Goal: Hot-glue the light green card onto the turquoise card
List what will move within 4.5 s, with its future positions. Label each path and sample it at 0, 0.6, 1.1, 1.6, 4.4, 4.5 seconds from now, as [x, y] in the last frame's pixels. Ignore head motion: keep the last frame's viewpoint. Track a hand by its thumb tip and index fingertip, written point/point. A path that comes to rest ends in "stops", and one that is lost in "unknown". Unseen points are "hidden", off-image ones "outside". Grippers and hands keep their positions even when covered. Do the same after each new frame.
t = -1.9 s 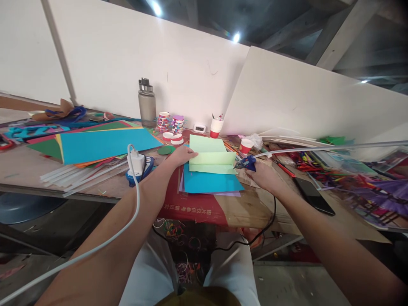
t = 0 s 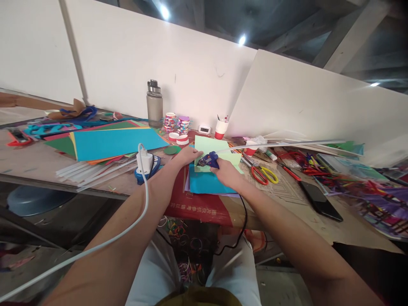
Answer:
blue hot glue gun: [210, 159] [226, 162] [220, 161] [238, 163] hidden [281, 172]
left hand: [203, 153]/[192, 156] [203, 154]/[192, 156] [203, 154]/[192, 156] [202, 154]/[192, 156] [211, 166]/[209, 161] [212, 169]/[212, 159]
right hand: [212, 168]/[212, 166] [227, 169]/[229, 169] [222, 169]/[223, 167] [238, 170]/[240, 169] unknown

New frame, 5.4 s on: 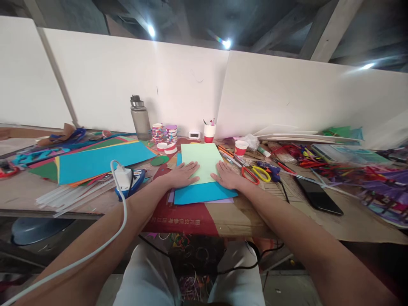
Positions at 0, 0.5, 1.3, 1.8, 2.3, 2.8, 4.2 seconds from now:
left hand: [199, 178]/[199, 166] [202, 175]/[203, 165] [205, 177]/[201, 165] [206, 180]/[203, 166] [207, 179]/[204, 167] [207, 184]/[210, 173] [205, 185]/[208, 178]
right hand: [210, 173]/[218, 164] [207, 169]/[212, 158] unknown

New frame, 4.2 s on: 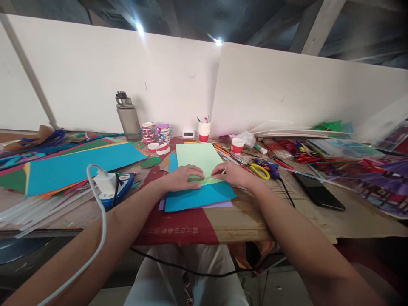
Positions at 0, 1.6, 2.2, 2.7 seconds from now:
blue hot glue gun: [270, 167] hidden [211, 160] [214, 163]

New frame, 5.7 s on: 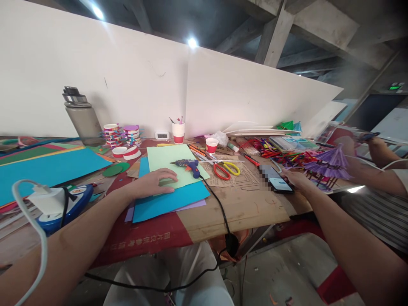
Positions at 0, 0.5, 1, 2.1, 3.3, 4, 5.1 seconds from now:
blue hot glue gun: [189, 166] [189, 166] [189, 166] [190, 161] [192, 150] [194, 164] [208, 163]
left hand: [175, 190]/[178, 182] [175, 190]/[178, 183] [175, 193]/[177, 184] [171, 187]/[173, 189] [168, 180]/[166, 182] [169, 180]/[167, 182] [172, 180]/[170, 183]

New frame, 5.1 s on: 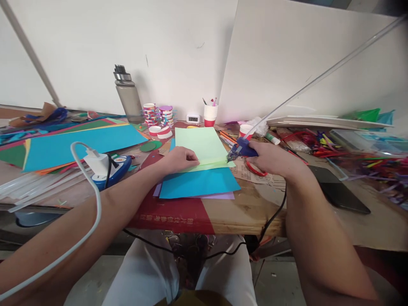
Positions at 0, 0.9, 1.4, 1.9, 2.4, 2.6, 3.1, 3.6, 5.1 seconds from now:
blue hot glue gun: [241, 150] [241, 148] [245, 150] [245, 148] [247, 148] [248, 149] [246, 148] [234, 152] [225, 153]
left hand: [199, 163]/[196, 165] [198, 161]/[196, 163] [198, 162]/[197, 164] [198, 162]/[197, 164] [198, 162]/[197, 164] [199, 162]/[197, 165] [198, 162]/[196, 164] [199, 163]/[196, 164] [189, 166]/[189, 165]
right hand: [248, 158]/[246, 154] [247, 156]/[246, 151] [250, 158]/[250, 153] [254, 157]/[252, 152] [254, 157]/[253, 152] [255, 159]/[254, 153] [254, 157]/[253, 151] [238, 160]/[237, 155] [228, 161]/[228, 156]

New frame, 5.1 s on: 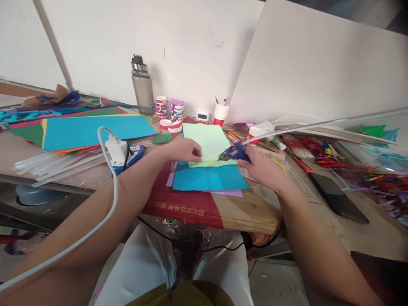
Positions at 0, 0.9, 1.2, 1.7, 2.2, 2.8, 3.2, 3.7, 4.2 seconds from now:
blue hot glue gun: [235, 152] [208, 155] [214, 156] [217, 154] [227, 155] [205, 155] [232, 156] [219, 156] [204, 155]
left hand: [200, 161]/[198, 160] [190, 159]/[190, 161] [191, 159]/[192, 161] [193, 159]/[192, 161] [192, 160]/[192, 161] [189, 158]/[191, 161] [192, 159]/[192, 161] [192, 159]/[192, 161] [187, 158]/[191, 161]
right hand: [238, 160]/[238, 155] [211, 164]/[212, 159] [218, 164]/[219, 161] [221, 163]/[223, 161] [229, 163]/[231, 163] [209, 165]/[211, 163] [235, 163]/[237, 163] [223, 164]/[225, 164] [208, 165]/[211, 164]

